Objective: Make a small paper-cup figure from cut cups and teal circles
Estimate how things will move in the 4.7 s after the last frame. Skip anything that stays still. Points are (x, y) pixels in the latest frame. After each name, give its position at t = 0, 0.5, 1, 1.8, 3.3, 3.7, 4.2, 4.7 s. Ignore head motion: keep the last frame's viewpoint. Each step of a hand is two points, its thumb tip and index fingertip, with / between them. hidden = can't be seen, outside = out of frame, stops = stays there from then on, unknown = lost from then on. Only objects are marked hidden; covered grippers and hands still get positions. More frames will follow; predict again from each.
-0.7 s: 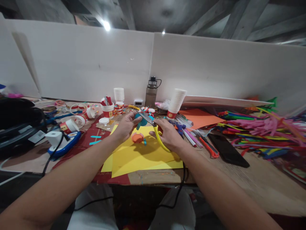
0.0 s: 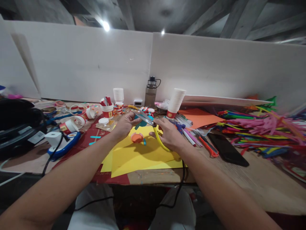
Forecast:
yellow and red handled scissors: (154, 127) (155, 126) (154, 127) (155, 127) (155, 128) (154, 129) (155, 129) (162, 127)
left hand: (143, 118)/(144, 117) (142, 118)/(143, 115) (144, 120)/(144, 118) (144, 121)/(144, 120) (144, 123)/(143, 121) (142, 125)/(143, 122) (140, 124)/(141, 121) (141, 121)/(139, 118)
right hand: (149, 134)/(151, 123) (149, 133)/(152, 123) (149, 134)/(151, 124) (150, 134)/(152, 123) (150, 136)/(151, 125) (150, 136)/(150, 125) (150, 134)/(151, 128) (164, 133)/(165, 129)

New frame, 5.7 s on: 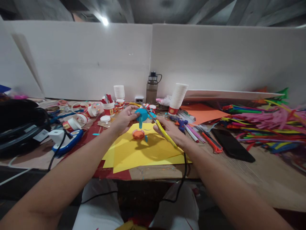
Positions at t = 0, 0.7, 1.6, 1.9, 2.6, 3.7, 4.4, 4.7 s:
yellow and red handled scissors: (158, 124) (159, 123) (162, 127) (162, 130) stops
teal paper circle with tab: (142, 115) (142, 115) (136, 119) (151, 122) (149, 124) stops
orange cut cup base: (138, 134) (138, 134) (138, 134) (138, 134) (143, 131) (151, 127) stops
left hand: (141, 112)/(138, 109) (141, 113)/(139, 110) (145, 119)/(145, 119) (149, 126)/(151, 128) (139, 128)/(138, 128) (149, 122)/(149, 121) (151, 127)/(150, 123) (151, 127)/(150, 122)
right hand: (152, 127)/(151, 123) (152, 128)/(154, 128) (165, 131)/(165, 126) (154, 121)/(155, 124) (154, 124)/(156, 125) (156, 122)/(157, 125) (155, 122)/(156, 125) (154, 126)/(155, 126)

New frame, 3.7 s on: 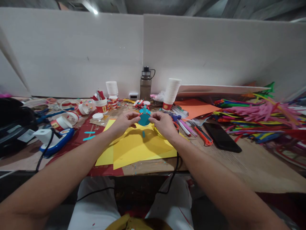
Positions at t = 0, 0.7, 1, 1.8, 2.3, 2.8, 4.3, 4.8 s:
teal paper circle with tab: (144, 119) (144, 120) (144, 121) (138, 116) (139, 117) (144, 117) (135, 116) (134, 115)
orange cut cup base: (142, 123) (143, 124) (144, 124) (137, 118) (138, 119) (143, 120) (135, 119) (134, 117)
small teal paper strip: (143, 135) (143, 135) (143, 135) (143, 135) (143, 135) (143, 135) (143, 138) (144, 128)
left hand: (141, 118)/(142, 117) (144, 122)/(143, 119) (144, 122)/(143, 118) (140, 116)/(137, 116) (141, 117)/(138, 117) (145, 120)/(143, 118) (138, 115)/(134, 116) (136, 114)/(133, 114)
right hand: (149, 118)/(150, 120) (147, 118)/(149, 120) (147, 122)/(148, 121) (151, 112)/(152, 117) (145, 120)/(146, 120) (147, 122)/(148, 122) (145, 135)/(145, 137) (148, 129)/(142, 128)

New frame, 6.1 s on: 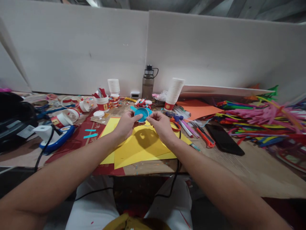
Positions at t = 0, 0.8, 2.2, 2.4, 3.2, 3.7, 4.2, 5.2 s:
teal paper circle with tab: (141, 114) (135, 115) (138, 118) (139, 119) (138, 118) (134, 113) (130, 111) (131, 111)
orange cut cup base: (141, 116) (135, 117) (138, 120) (139, 121) (138, 120) (134, 115) (130, 113) (131, 113)
small teal paper strip: (148, 119) (146, 138) stops
blue hot glue gun: (177, 118) (177, 118) hidden (175, 114) (179, 109) (175, 103) (158, 108) (152, 112)
left hand: (144, 114)/(141, 113) (138, 115)/(133, 114) (141, 119)/(136, 117) (141, 119)/(137, 118) (142, 118)/(137, 117) (135, 111)/(132, 112) (130, 109)/(128, 110) (132, 109)/(129, 112)
right hand: (146, 117)/(150, 118) (151, 124)/(148, 125) unknown

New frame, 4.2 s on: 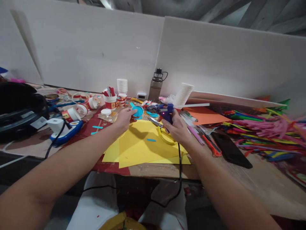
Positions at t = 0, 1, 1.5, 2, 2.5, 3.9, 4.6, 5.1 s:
teal paper circle with tab: (138, 112) (138, 113) (138, 113) (139, 112) (139, 112) (141, 114) stops
orange cut cup base: (138, 114) (138, 114) (138, 115) (139, 114) (139, 114) (142, 116) stops
blue hot glue gun: (167, 112) (161, 115) (160, 115) (159, 115) (159, 115) (178, 119) (178, 124) (178, 124)
left hand: (138, 110)/(135, 111) (139, 111)/(137, 113) (139, 111)/(137, 113) (141, 111)/(138, 112) (140, 111)/(138, 112) (143, 113)/(139, 114) stops
right hand: (161, 120)/(162, 113) (158, 123)/(158, 114) (158, 123)/(158, 115) (158, 124)/(159, 116) (158, 124)/(159, 117) (177, 117)/(180, 121) (153, 141)/(152, 141) (152, 136)/(153, 139)

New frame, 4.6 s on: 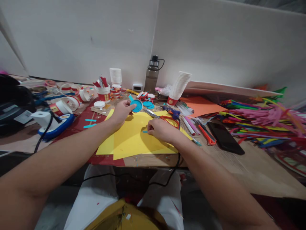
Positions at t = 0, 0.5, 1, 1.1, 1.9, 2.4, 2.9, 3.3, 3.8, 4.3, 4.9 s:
teal paper circle with tab: (136, 106) (138, 106) (140, 108) (141, 108) (143, 110) stops
orange cut cup base: (137, 107) (138, 108) (140, 110) (141, 110) (143, 112) stops
small teal paper strip: (145, 132) (145, 128) (149, 117) (149, 117) (150, 119) (150, 119) (150, 119) (149, 119) (147, 116) (148, 118) (147, 119)
left hand: (139, 104)/(134, 106) (140, 105)/(135, 107) (143, 106)/(138, 108) (143, 107)/(138, 108) (144, 109)/(141, 110) (146, 110)/(143, 110) (148, 112)/(144, 110) (148, 114)/(144, 110) (146, 111)/(142, 108) (147, 113)/(144, 109) (148, 114)/(144, 110)
right hand: (149, 132)/(148, 132) (148, 127)/(149, 131) (149, 118)/(152, 120) (149, 117)/(153, 119) (149, 116)/(151, 120) (149, 116)/(151, 122) (150, 117)/(151, 122) (150, 117)/(151, 123) (150, 109)/(150, 116) (147, 116)/(151, 122) (147, 117)/(151, 122)

